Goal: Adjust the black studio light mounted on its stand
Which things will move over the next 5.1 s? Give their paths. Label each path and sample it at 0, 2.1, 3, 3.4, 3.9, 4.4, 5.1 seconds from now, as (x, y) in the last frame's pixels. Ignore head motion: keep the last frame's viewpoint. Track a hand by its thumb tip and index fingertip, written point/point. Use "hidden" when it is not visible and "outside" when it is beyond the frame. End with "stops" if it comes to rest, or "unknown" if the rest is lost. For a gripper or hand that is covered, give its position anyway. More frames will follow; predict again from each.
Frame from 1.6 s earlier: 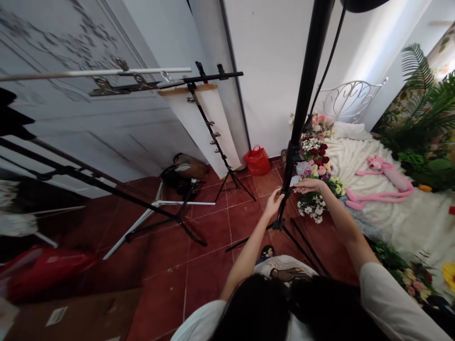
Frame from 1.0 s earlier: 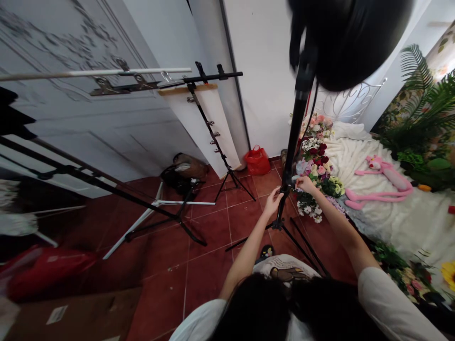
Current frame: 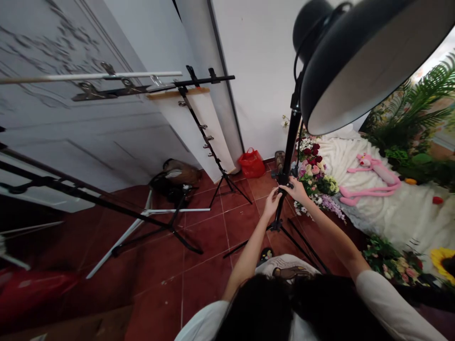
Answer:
black dome-reflector studio lamp on stand: (296, 106) (298, 106) (323, 185) stops
left hand: (282, 193)/(280, 187) (286, 193)/(280, 189) (405, 296)/(410, 288) (402, 294)/(407, 288) (401, 294)/(408, 287) (399, 294)/(406, 285) (415, 296)/(418, 294)

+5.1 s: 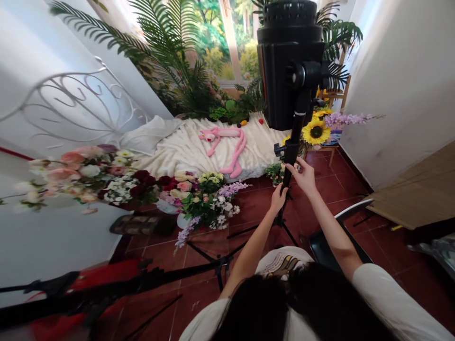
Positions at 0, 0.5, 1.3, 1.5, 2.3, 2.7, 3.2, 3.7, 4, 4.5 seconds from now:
left hand: (286, 188)/(287, 184) (287, 188)/(287, 185) (281, 190)/(282, 185) (259, 194)/(260, 189) (140, 297)/(150, 289) (137, 292)/(130, 290) (139, 291)/(131, 289) (138, 293)/(130, 290) (134, 296)/(126, 290) (128, 286)/(129, 278)
right hand: (289, 166)/(289, 158) (291, 198)/(293, 203) (281, 204)/(284, 203) (265, 203)/(265, 203) (159, 266)/(157, 272) (146, 264)/(139, 265) (145, 263)/(134, 268) (138, 289)/(128, 284) (118, 300)/(113, 296) outside

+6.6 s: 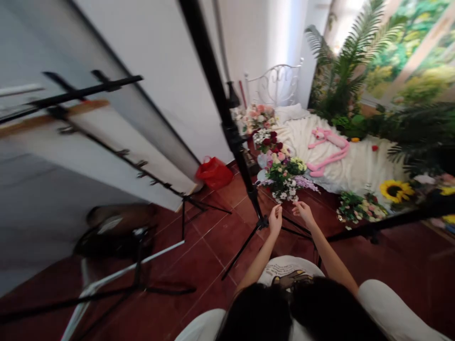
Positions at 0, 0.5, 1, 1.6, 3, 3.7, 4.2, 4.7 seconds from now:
black cylindrical LED studio light on stand: hidden outside outside outside (428, 183) (428, 182) (443, 184) (443, 184)
left hand: (281, 208)/(281, 205) (362, 223)/(363, 221) (380, 228)/(379, 224) (379, 228)/(378, 224) (375, 232)/(375, 226) (375, 232)/(374, 227) (336, 206)/(335, 201) (260, 195)/(265, 196)
right hand: (295, 203)/(294, 205) (364, 239)/(357, 237) (378, 242)/(372, 241) (375, 238)/(368, 240) (376, 238)/(386, 234) (377, 242)/(368, 242) (328, 219)/(324, 221) (265, 207)/(264, 210)

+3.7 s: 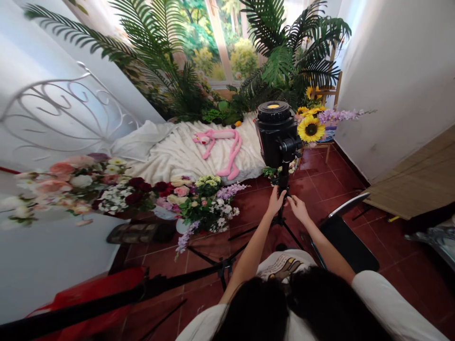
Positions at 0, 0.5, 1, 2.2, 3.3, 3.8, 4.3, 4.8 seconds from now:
black dome-reflector studio lamp on stand: (85, 303) (85, 303) (85, 303) outside hidden hidden hidden (55, 317)
left hand: (285, 191)/(283, 186) (249, 200)/(247, 195) (158, 284)/(171, 272) (134, 295)/(127, 289) (151, 286)/(124, 296) (149, 291)/(135, 292) (157, 293)/(148, 292) (229, 218)/(230, 217)
right hand: (289, 197)/(287, 201) (254, 215)/(254, 217) (185, 279)/(188, 281) (139, 274)/(144, 269) outside (110, 318)/(102, 302) (155, 283)/(141, 275) (246, 220)/(247, 219)

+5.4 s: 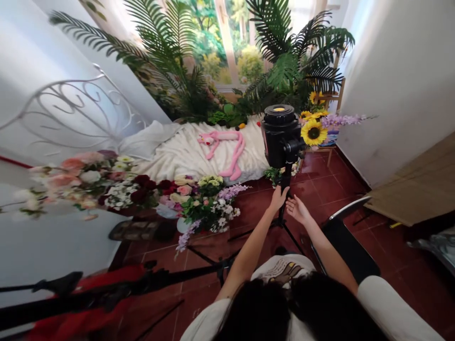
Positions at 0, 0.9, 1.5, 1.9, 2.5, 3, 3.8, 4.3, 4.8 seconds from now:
black cylindrical LED studio light on stand: (282, 137) (283, 136) (287, 118) (288, 85) (287, 81) (294, 83) stops
left hand: (288, 187)/(287, 189) (288, 189)/(287, 188) (286, 189)/(286, 184) (285, 188)/(285, 183) (286, 188)/(286, 184) (272, 192)/(273, 188) (165, 282)/(178, 271) (143, 297)/(138, 292) (143, 292)/(135, 287)
right hand: (294, 195)/(289, 200) (289, 196)/(292, 191) (285, 177)/(286, 173) (290, 166)/(291, 161) (292, 193)/(292, 202) (279, 203)/(281, 201) (177, 246)/(179, 244) (133, 267)/(152, 260) unknown

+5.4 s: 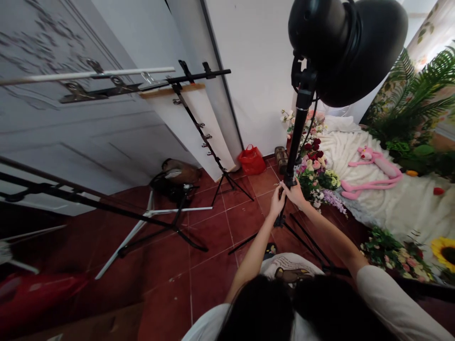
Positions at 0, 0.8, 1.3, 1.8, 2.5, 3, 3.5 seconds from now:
black dome-reflector studio lamp on stand: (304, 99) (304, 104) (304, 106) (304, 108) (295, 174) stops
left hand: (285, 191)/(284, 184) (287, 187)/(287, 182) (287, 188)/(288, 182) (288, 188)/(288, 182) (325, 219)/(323, 218) (429, 276)/(432, 293) (438, 291)/(431, 296)
right hand: (281, 184)/(280, 183) (295, 179)/(294, 180) (291, 177)/(295, 183) (292, 174)/(296, 177) (342, 225)/(340, 228) (416, 311)/(402, 299) (414, 307)/(408, 300)

